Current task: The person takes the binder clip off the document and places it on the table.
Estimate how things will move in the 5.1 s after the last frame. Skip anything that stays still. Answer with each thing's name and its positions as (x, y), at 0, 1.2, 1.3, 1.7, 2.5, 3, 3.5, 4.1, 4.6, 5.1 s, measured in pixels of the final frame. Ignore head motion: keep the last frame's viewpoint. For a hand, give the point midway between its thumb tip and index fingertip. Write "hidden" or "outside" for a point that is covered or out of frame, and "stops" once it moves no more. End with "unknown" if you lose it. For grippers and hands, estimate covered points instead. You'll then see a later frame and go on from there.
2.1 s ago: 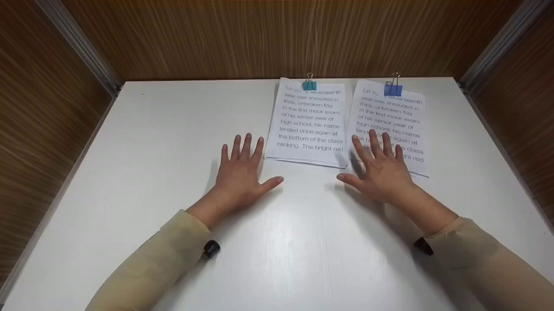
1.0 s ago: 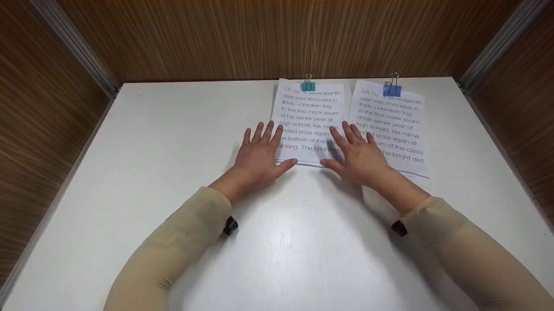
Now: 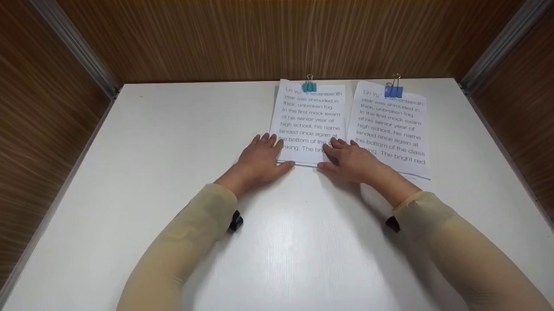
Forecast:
stack of printed white pages: (309, 123) (304, 130) (304, 130) (305, 133) (304, 143) (304, 151) (303, 156) (302, 164) (303, 171) (303, 171)
teal binder clip: (310, 86) (302, 91) (302, 91) (301, 94) (301, 103) (300, 109) (298, 113) (296, 119) (295, 124) (296, 125)
left hand: (292, 149) (290, 158) (290, 159) (289, 163) (288, 174) (288, 184) (288, 193) (286, 202) (285, 209) unknown
right hand: (326, 153) (327, 160) (327, 160) (327, 163) (327, 176) (328, 185) (329, 193) (329, 203) (329, 208) (349, 138)

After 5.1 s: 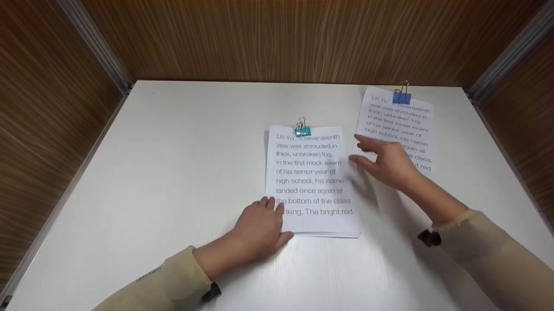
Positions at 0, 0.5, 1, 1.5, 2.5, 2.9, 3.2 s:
teal binder clip: (303, 130) (303, 130) (303, 130) (303, 130) (302, 127) (305, 119) (310, 119)
right hand: (356, 146) (348, 121) (342, 127) (333, 127) (340, 129) (346, 124) (352, 126)

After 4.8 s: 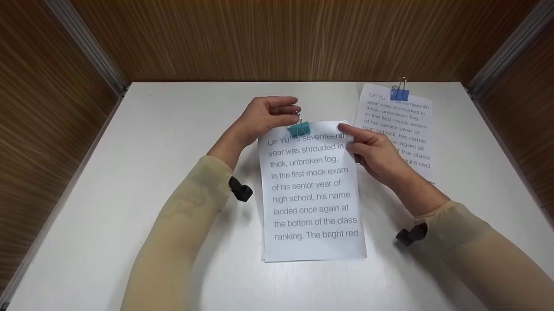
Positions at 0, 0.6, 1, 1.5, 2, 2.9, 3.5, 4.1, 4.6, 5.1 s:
teal binder clip: (299, 129) (300, 129) (300, 129) (298, 126) (283, 122) (233, 136) (211, 148) (196, 157) (195, 156) (193, 153)
left hand: (304, 109) (306, 113) (307, 112) (304, 108) (288, 105) (237, 120) (213, 133) (198, 141) (197, 140) (196, 137)

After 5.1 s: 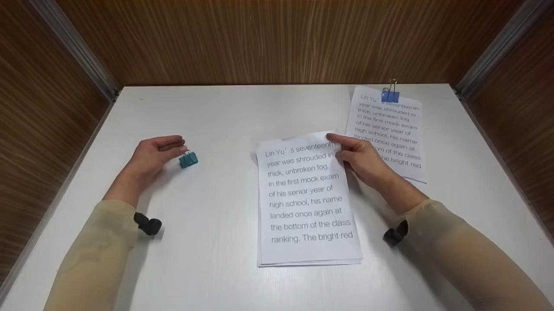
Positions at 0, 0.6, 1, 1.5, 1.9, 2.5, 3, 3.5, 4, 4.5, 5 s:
stack of printed white pages: (306, 196) (305, 195) (305, 197) (304, 197) (304, 197) (282, 185) (261, 181) (244, 179) (236, 178) stops
left hand: (190, 141) (232, 145) (269, 177) (287, 210) unknown
right hand: (335, 144) (337, 142) (341, 167) (340, 212) (340, 214) (317, 199) (296, 194) (279, 192) (271, 192) (270, 192) (274, 188)

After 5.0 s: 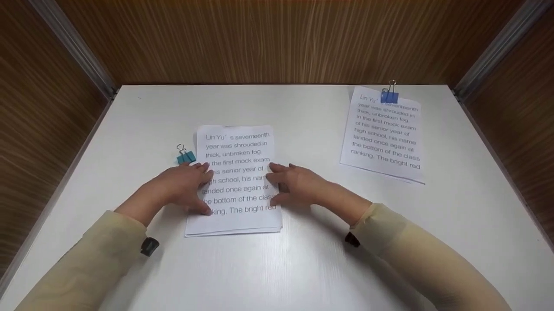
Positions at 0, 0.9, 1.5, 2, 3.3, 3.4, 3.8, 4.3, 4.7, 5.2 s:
stack of printed white pages: (384, 133) (384, 133) (385, 133) (384, 133) (352, 149) (349, 150) (342, 157) (334, 166) (329, 172) (325, 176)
blue binder clip: (390, 97) (390, 97) (390, 97) (390, 97) (356, 109) (353, 110) (342, 115) (333, 120) (327, 125) (323, 127)
left hand: (218, 189) (307, 152) (358, 153) (361, 164) (335, 190) (333, 193) (324, 203) (318, 216) (313, 224) unknown
right hand: (274, 188) (396, 152) (404, 156) (401, 158) (376, 177) (374, 179) (367, 187) (360, 196) (356, 202) (353, 206)

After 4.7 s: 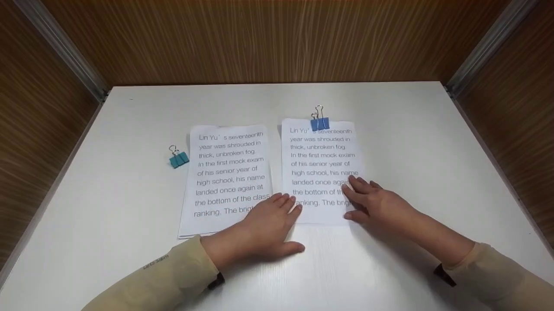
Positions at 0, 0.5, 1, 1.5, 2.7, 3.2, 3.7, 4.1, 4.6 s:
right hand: (350, 200) (347, 204) (352, 184) (357, 122) (347, 127) (350, 125) (349, 131) (350, 130) (353, 126)

